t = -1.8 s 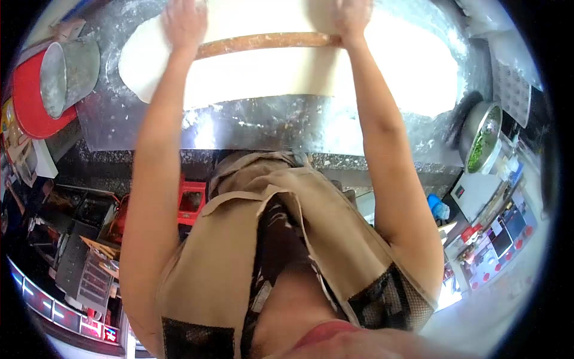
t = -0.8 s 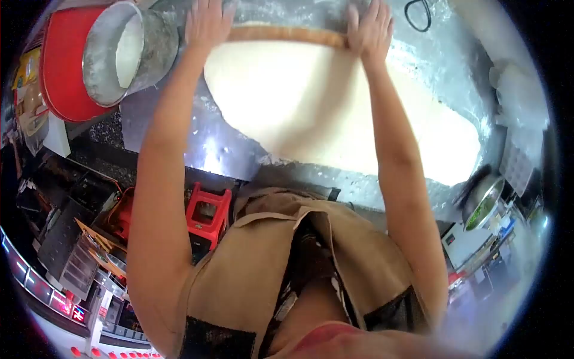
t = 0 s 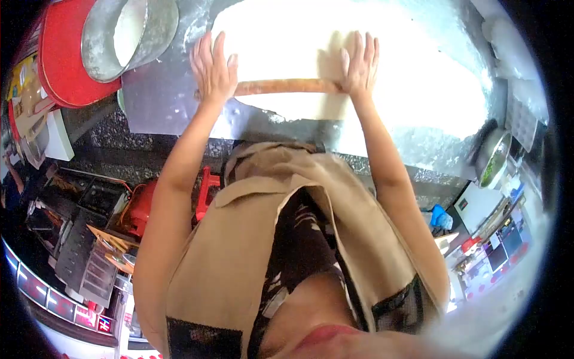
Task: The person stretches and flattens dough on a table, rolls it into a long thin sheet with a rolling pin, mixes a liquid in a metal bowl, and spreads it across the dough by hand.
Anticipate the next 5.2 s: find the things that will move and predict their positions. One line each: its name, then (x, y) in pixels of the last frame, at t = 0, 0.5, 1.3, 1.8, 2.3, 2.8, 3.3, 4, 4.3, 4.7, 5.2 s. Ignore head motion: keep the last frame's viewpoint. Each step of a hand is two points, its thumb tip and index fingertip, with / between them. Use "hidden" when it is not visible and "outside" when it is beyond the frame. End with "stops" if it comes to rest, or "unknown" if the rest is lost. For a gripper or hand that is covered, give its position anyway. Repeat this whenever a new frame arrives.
wooden rolling pin: (280, 86) (318, 97) (322, 67) (275, 78) (251, 75) (225, 72) (228, 52) (202, 83) (166, 93) (177, 94) (301, 96)
round metal flour sieve: (128, 31) (128, 31) (128, 31) (128, 31) (128, 31) (126, 27) outside outside stops
left hand: (237, 57)/(222, 35) (272, 125)/(272, 106) (332, 114)/(321, 94) (291, 120)/(270, 108) (264, 123)/(245, 106) (123, 64)/(135, 60) outside (238, 112)/(207, 107) (180, 114)/(157, 122) (203, 116)/(177, 117) (247, 105)/(254, 88)
right hand: (338, 55)/(353, 36) (368, 83)/(367, 67) (297, 59)/(275, 48) (244, 74)/(226, 63) (239, 73)/(217, 64) (207, 75)/(196, 62) (221, 70)/(212, 59) (180, 75)/(163, 66) (138, 86)/(123, 77) (148, 85)/(132, 77) (325, 103)/(325, 93)

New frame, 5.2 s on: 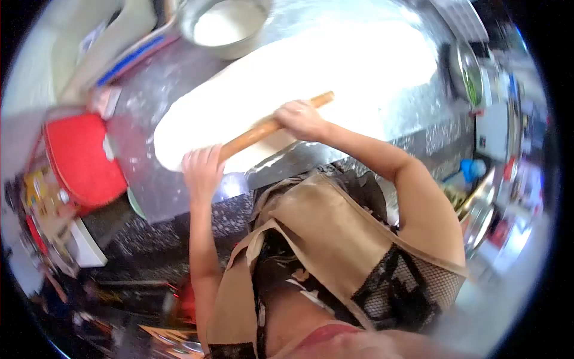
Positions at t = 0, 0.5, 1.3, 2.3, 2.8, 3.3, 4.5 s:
wooden rolling pin: (258, 134) (349, 85) (382, 66) (406, 60) (419, 52) (434, 51) (439, 52)
left hand: (223, 161)/(220, 145) (331, 62)/(340, 48) (373, 38)/(381, 30) (398, 32)/(403, 24) (412, 25)/(416, 17) (432, 24)/(433, 16) (439, 31)/(439, 23)
right hand: (280, 129)/(275, 122) (363, 117)/(374, 109) (399, 100)/(410, 102) (419, 89)/(424, 90) (439, 77)/(441, 79) (447, 73)/(449, 74) (454, 81)/(452, 83)

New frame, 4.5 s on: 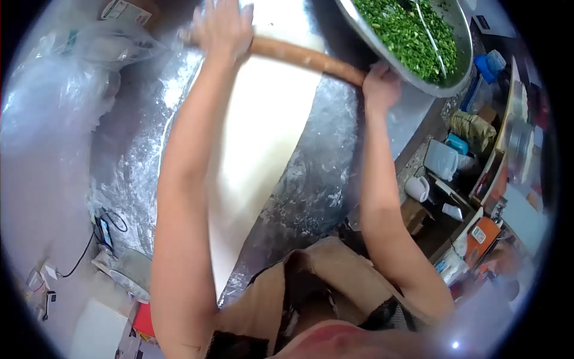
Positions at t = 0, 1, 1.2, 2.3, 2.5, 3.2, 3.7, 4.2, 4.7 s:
wooden rolling pin: (294, 55) (295, 36) (270, 62) (234, 168) (277, 181) (179, 258) (189, 260) (212, 268) (224, 283)
left hand: (246, 15)/outside outside (203, 71)/(204, 46) (192, 190)/(170, 190) (266, 211)/(244, 200) (175, 268)/(162, 264) (189, 272)/(175, 268) (190, 270)/(174, 270) (219, 295)/(209, 294)
right hand: (378, 67)/(381, 68) (332, 64)/(346, 53) (330, 80)/(342, 58) (213, 88)/(197, 67) (302, 132)/(288, 107) (174, 239)/(160, 230) (198, 244)/(181, 234) (200, 238)/(185, 224) (245, 264)/(230, 264)

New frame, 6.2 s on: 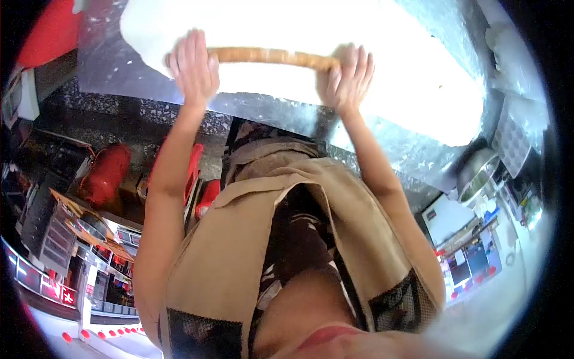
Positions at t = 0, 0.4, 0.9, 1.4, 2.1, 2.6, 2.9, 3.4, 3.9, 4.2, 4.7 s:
wooden rolling pin: (266, 56) (259, 77) outside (186, 12) (179, 77) (312, 60) (405, 59) (419, 53) (397, 92) (395, 98) (436, 118)
left hand: (214, 56)/(202, 32) (193, 80)/(193, 62) outside outside (138, 65)/(132, 47) (233, 50)/(252, 34) (364, 43)/(375, 17) (379, 31)/(382, 8) (357, 74)/(360, 53) (369, 51)/(370, 28) (408, 109)/(421, 100)
right hand: (331, 69)/(353, 49) (328, 92)/(336, 76) outside outside (240, 55)/(259, 33) (370, 92)/(382, 80) (435, 89)/(450, 82) (448, 77)/(456, 70) (429, 107)/(435, 98) (439, 99)/(449, 93) (446, 133)/(457, 128)

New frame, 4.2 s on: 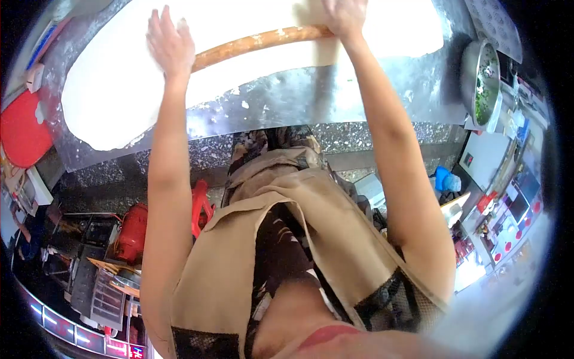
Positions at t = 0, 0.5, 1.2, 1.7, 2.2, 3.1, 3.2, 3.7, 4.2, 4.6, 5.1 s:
wooden rolling pin: (260, 41) (344, 25) outside (395, 27) (392, 48) outside (240, 4) (243, 52) (240, 68) outside outside
left hand: (191, 27)/(175, 11) (285, 40)/(285, 18) outside (347, 24)/(343, 0) (347, 28)/(341, 4) outside outside (177, 27)/(165, 10) (172, 89)/(178, 71) outside (198, 3)/outside
right hand: (325, 2)/outside (388, 39)/(395, 22) (424, 6)/outside (425, 28)/(431, 16) (419, 32)/(425, 19) outside outside (298, 4)/outside (308, 67)/(309, 47) outside outside

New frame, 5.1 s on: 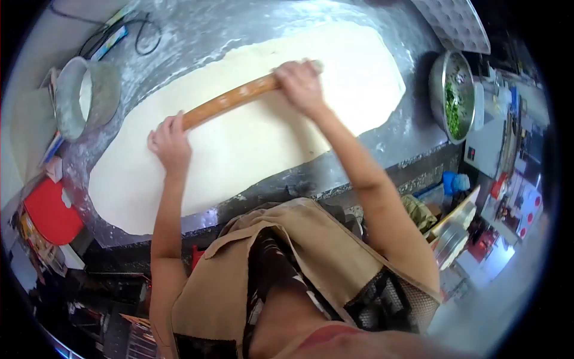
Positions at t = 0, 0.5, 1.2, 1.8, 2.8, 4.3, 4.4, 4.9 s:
wooden rolling pin: (235, 97) (299, 23) (338, 101) (222, 159) (116, 178) (187, 203) (190, 176) (196, 53)
left hand: (186, 129)/(181, 113) (251, 6)/outside (312, 99)/(297, 81) (184, 185)/(182, 173) (87, 179)/(78, 172) (160, 215)/(152, 207) (158, 195)/(148, 184) (150, 56)/(137, 46)
right hand: (280, 86)/(277, 72) outside (360, 64)/(368, 48) (285, 138)/(287, 120) (126, 120)/(130, 103) (239, 190)/(232, 178) (250, 161)/(246, 147) outside

